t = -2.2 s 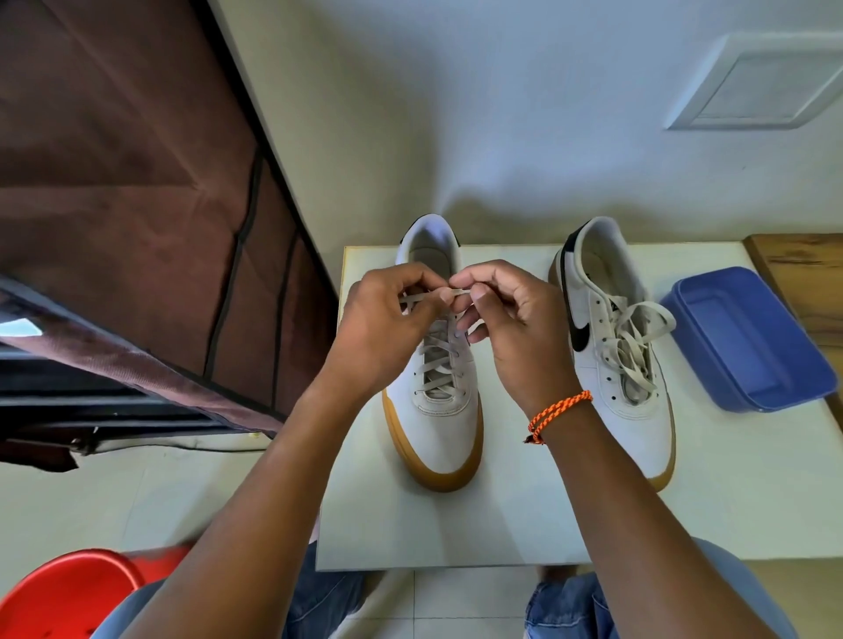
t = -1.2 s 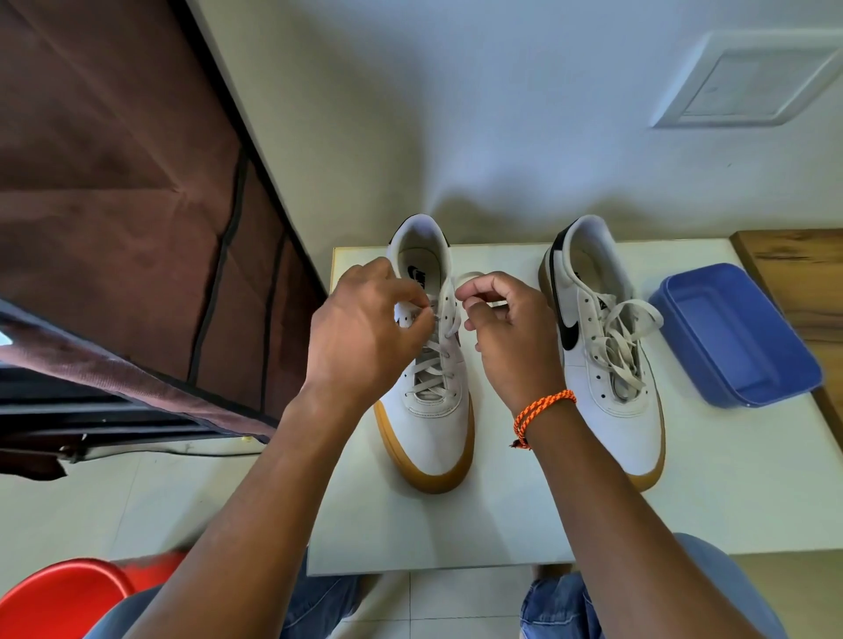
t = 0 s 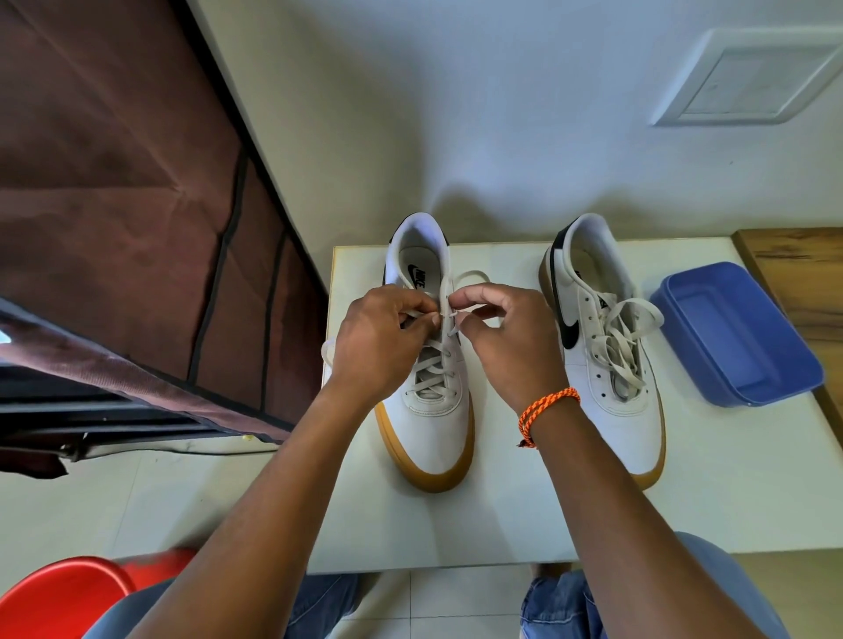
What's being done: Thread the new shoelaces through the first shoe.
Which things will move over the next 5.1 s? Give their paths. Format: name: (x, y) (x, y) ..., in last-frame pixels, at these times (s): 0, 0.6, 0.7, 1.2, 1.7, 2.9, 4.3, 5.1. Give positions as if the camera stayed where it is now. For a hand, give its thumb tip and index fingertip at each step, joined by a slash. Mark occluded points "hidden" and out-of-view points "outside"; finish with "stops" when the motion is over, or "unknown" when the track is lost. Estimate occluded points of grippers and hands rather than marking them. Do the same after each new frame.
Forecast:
white flat shoelace: (435, 339) (445, 322) (447, 321) (440, 323) (439, 323) (441, 327) (471, 291) (445, 326)
left hand: (430, 317)/(442, 316) (456, 334)/(440, 312) (454, 333)/(437, 315) (454, 333)/(435, 319) (453, 334)/(434, 322) (456, 330)/(418, 318) (449, 334)/(440, 330) (428, 284)/(436, 262)
right hand: (462, 314)/(450, 300) (528, 246)/(515, 256) (531, 245)/(520, 257) (461, 290)/(477, 316) (469, 270)/(472, 283) (472, 290)/(486, 313) (495, 289)/(488, 273) (502, 290)/(490, 289)

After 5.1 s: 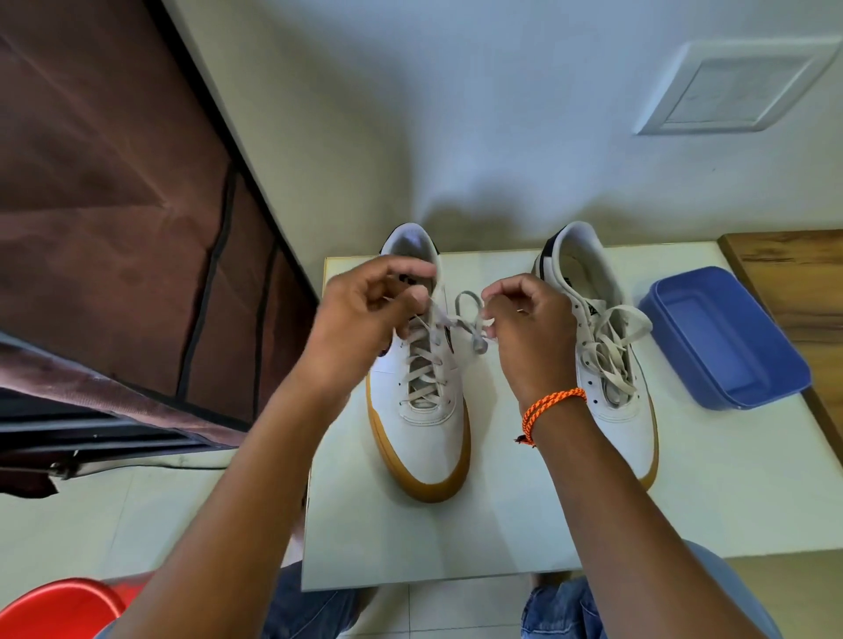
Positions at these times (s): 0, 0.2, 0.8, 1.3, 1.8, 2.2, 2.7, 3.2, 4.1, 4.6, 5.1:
white flat shoelace: (436, 336) (426, 330) (412, 327) (417, 341) (428, 332) (428, 342) (449, 342) (444, 359) (417, 352) (410, 347) (418, 354)
left hand: (418, 295)/(426, 273) (372, 262)/(371, 243) (335, 250)/(326, 234) (408, 286)/(406, 271) (389, 279)/(392, 266) (400, 284)/(377, 238) (446, 323)/(420, 221) (434, 307)/(416, 224) (374, 303)/(383, 319) (391, 318)/(391, 332) (397, 326)/(397, 334)
right hand: (492, 299)/(481, 299) (479, 297)/(470, 310) (431, 317)/(424, 347) (419, 305)/(422, 297) (461, 327)/(474, 356) (475, 303)/(473, 319) (542, 253)/(538, 265) (504, 277)/(500, 277) (428, 310)/(425, 308) (425, 321)/(425, 324) (436, 332)/(431, 330)

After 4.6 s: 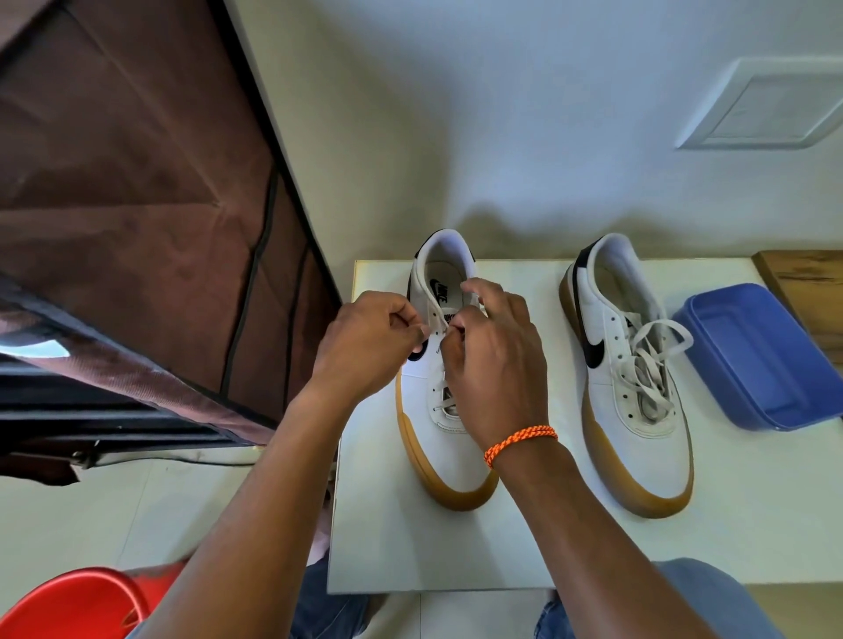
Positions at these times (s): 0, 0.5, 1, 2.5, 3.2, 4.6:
white sneaker with gum sole: (440, 378) (446, 381) (453, 388) (459, 447) stops
white flat shoelace: (443, 353) (450, 361) (457, 367) (462, 413) (461, 416) (448, 412)
left hand: (425, 323)/(425, 338) (430, 331)/(430, 339) (432, 344)/(428, 347) (430, 403)/(427, 400) (401, 354)/(416, 369) (398, 323)/(400, 353)
right hand: (460, 328)/(458, 331) (469, 339)/(464, 337) (460, 347)/(458, 351) (471, 411)/(480, 345) (462, 404)/(474, 345) (466, 404)/(476, 347)

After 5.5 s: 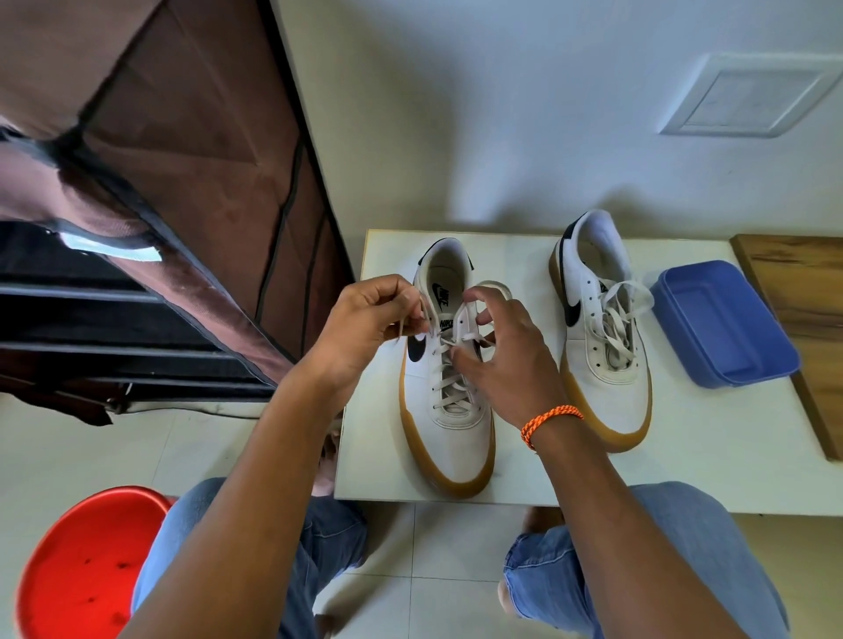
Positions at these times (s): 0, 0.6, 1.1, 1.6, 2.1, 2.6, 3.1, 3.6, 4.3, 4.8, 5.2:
white flat shoelace: (445, 349) (450, 353) (453, 361) (445, 326) (450, 339) (451, 334) (457, 341) (453, 351) (442, 348) stops
left hand: (414, 297)/(416, 318) (427, 307)/(435, 299) (474, 318)/(469, 323) (410, 267)/(420, 271) (440, 286)/(448, 292) (413, 276)/(422, 283) (450, 301)/(457, 307) (454, 314)/(450, 323) (423, 313)/(416, 322) (423, 314)/(422, 319) (424, 314)/(423, 319)
right hand: (455, 347)/(466, 296) (472, 339)/(477, 338) (493, 306)/(483, 279) (468, 319)/(457, 320) (476, 309)/(462, 280) (489, 352)/(494, 381) (485, 298)/(470, 291) (465, 297)/(459, 297) (448, 321)/(449, 319) (447, 319)/(448, 315) (449, 316)/(447, 308)

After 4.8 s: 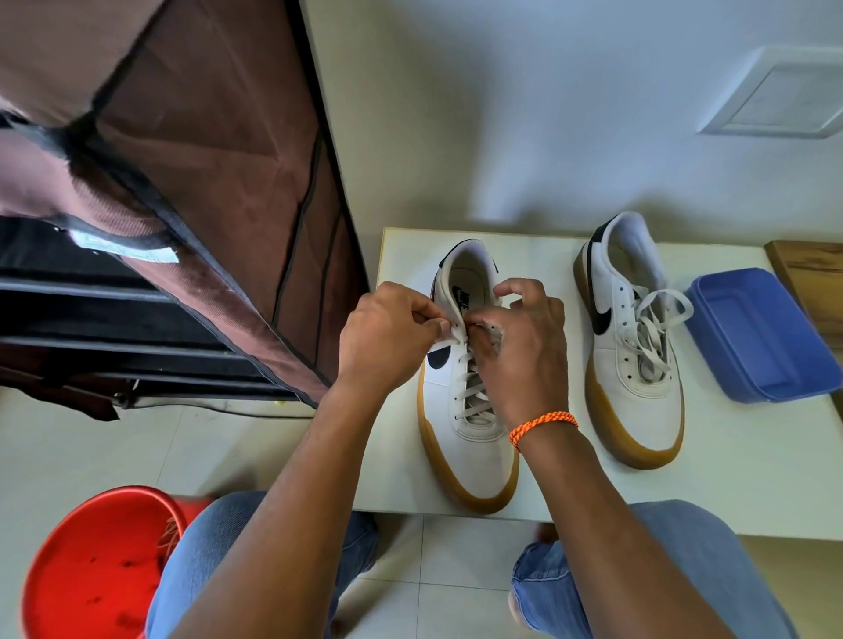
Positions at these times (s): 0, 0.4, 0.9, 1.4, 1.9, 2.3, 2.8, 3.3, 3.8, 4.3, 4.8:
white flat shoelace: (466, 357) (467, 358) (468, 358) (463, 344) (474, 351) (470, 346) (464, 341) (467, 342) (463, 336) (450, 348) (475, 341)
left hand: (445, 319)/(444, 325) (446, 319)/(446, 325) (454, 312)/(444, 327) (428, 292)/(436, 309) (477, 314)/(450, 341) (454, 311)/(448, 324) (431, 278)/(424, 283) (450, 299)/(449, 318) (410, 246)/(417, 265) (396, 274)/(409, 268) (443, 294)/(474, 299)
right hand: (471, 326)/(471, 320) (473, 322)/(470, 314) (474, 325)/(471, 282) (477, 337)/(479, 298) (474, 335)/(480, 305) (474, 339)/(483, 314) (475, 337)/(481, 312) (477, 339)/(482, 313) (474, 340)/(481, 316) (450, 355)/(448, 344) (503, 299)/(498, 292)

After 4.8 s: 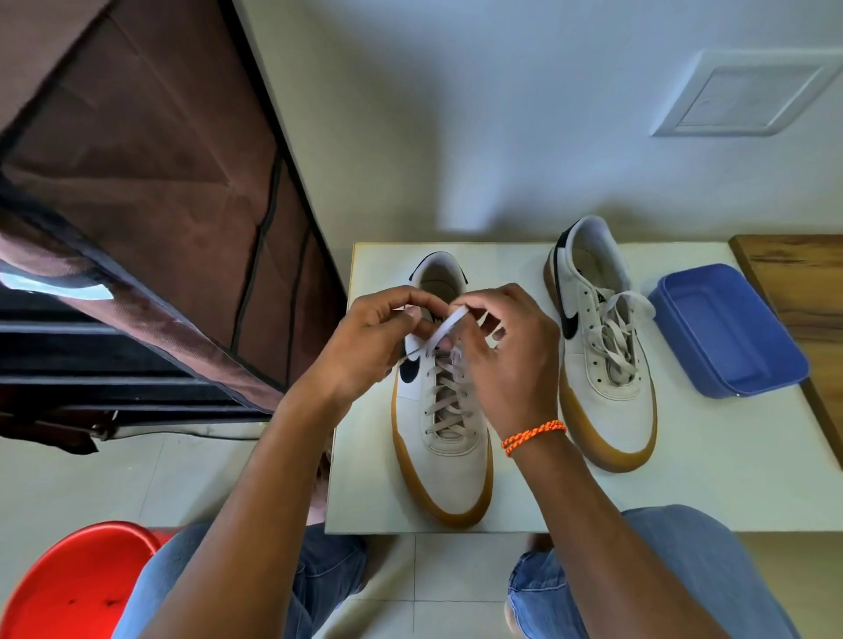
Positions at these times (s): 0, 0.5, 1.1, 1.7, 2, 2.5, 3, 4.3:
white flat shoelace: (441, 354) (445, 334) (445, 371) (446, 362) (449, 366) (449, 367) (447, 366) (451, 357)
left hand: (406, 309)/(438, 312) (355, 258)/(388, 250) (425, 303)/(456, 291) (442, 310)/(446, 312) (439, 321)/(435, 324) (443, 325)/(441, 328) (440, 328)/(445, 335) (471, 342)/(449, 335)
right hand: (466, 311)/(461, 304) (508, 304)/(500, 308) (449, 313)/(438, 304) (468, 314)/(461, 313) (478, 320)/(466, 322) (477, 324)/(465, 322) (473, 332)/(466, 323) (482, 316)/(474, 321)

